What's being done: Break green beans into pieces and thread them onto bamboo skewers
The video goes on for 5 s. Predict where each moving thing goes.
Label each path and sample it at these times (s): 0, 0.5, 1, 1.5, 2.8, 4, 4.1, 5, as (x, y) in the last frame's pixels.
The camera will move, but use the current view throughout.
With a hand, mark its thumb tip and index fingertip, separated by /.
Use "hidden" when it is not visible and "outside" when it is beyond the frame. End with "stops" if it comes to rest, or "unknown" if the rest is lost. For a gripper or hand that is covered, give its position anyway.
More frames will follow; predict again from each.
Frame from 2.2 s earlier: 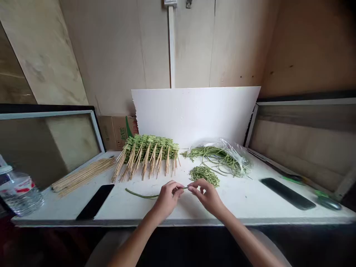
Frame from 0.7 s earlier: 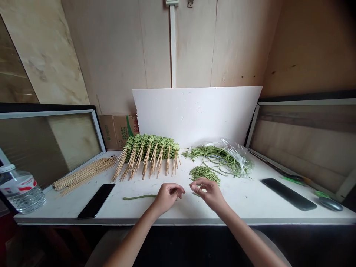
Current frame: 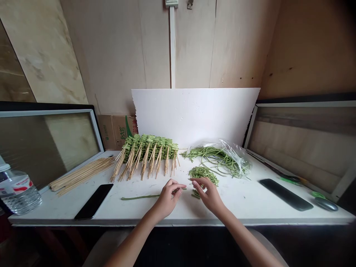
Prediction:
long green bean: (154, 196) (157, 194) (158, 193) (153, 195) (158, 197) (152, 198) (153, 198) (179, 187)
left hand: (183, 189)/(187, 186) (184, 188)/(185, 190) (184, 194)/(190, 199) (178, 184)/(183, 187) (184, 192)/(188, 194) (178, 184)/(184, 185) stops
right hand: (194, 183)/(190, 181) (192, 184)/(189, 185) (188, 190)/(188, 196) (193, 184)/(194, 186) (191, 190)/(188, 194) (195, 186)/(197, 188) (194, 188)/(196, 191) (188, 188)/(186, 185)

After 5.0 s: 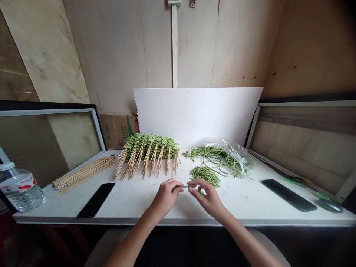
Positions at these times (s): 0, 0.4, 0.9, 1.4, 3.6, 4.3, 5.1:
long green bean: (181, 187) (183, 191) (166, 190) (176, 187) (175, 181) (183, 187) (178, 192)
left hand: (182, 188)/(185, 187) (184, 192)/(190, 192) (179, 185)/(183, 186) (180, 186)/(185, 184) (176, 183)/(184, 180) (183, 190)/(187, 188) (175, 192)/(184, 198)
right hand: (190, 188)/(188, 185) (191, 189)/(189, 193) (193, 184)/(192, 187) (200, 182)/(201, 192) (200, 182)/(206, 195) (192, 188)/(190, 188) (187, 197)/(187, 202)

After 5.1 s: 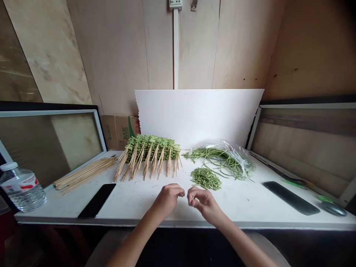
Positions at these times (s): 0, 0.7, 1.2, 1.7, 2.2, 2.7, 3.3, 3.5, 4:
long green bean: (179, 194) (181, 188) (186, 188) (187, 197) (176, 187) (182, 188) (189, 191) (189, 195) (188, 195)
left hand: (176, 194)/(185, 200) (180, 188)/(186, 184) (185, 191)/(189, 188) (182, 195)/(190, 202) (178, 177)/(178, 182) (183, 181)/(182, 183) (191, 193)/(191, 192) (188, 195)/(190, 199) (182, 194)/(188, 199)
right hand: (188, 199)/(189, 204) (200, 184)/(202, 193) (193, 188)/(192, 189) (191, 194)/(191, 200) (196, 186)/(197, 188) (191, 191)/(191, 186) (193, 190)/(191, 193) (194, 193)/(190, 197) (191, 191)/(191, 196)

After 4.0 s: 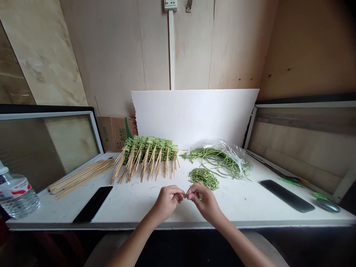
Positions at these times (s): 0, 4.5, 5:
left hand: (180, 194)/(185, 199) (74, 188)/(71, 184) unknown

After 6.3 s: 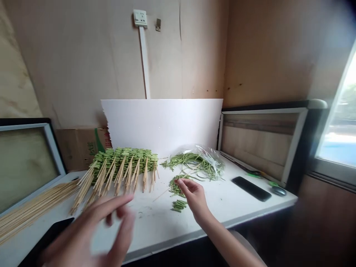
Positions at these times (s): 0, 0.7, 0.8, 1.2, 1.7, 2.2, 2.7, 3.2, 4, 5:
bamboo skewer: (167, 191) (166, 194) (163, 197) (161, 203) (165, 187) (166, 188) (165, 189) (164, 189) (164, 189) (170, 191)
short green bean piece: (177, 180) (177, 183) (174, 184) (163, 196) (194, 170) (192, 172) (193, 173) (192, 172) (189, 175) (195, 172)
right hand: (179, 181)/(176, 182) (178, 183)/(176, 184) (175, 187)/(172, 187) (165, 200)/(163, 199) (196, 169)/(192, 168) (194, 171)/(191, 170) (193, 173)/(191, 172) (193, 173)/(191, 172) (189, 176)/(188, 175) (196, 171)/(195, 172)

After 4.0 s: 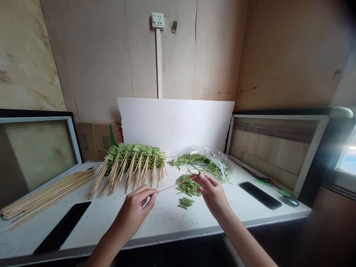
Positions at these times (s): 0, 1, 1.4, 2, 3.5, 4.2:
bamboo skewer: (175, 185) (180, 187) (181, 189) (178, 188) (187, 188) (179, 188)
short green bean piece: (199, 174) (205, 172) (205, 172) (203, 173) (184, 192) (176, 191)
left hand: (156, 194)/(161, 195) (159, 201)/(164, 202) (163, 200)/(164, 209) (161, 199)/(164, 201) (175, 204)/(176, 213) (173, 200)/(174, 207)
right hand: (199, 175)/(198, 174) (207, 172)/(205, 172) (206, 173)/(205, 173) (205, 172)/(203, 172) (188, 188)/(186, 189) (181, 190)/(178, 187)

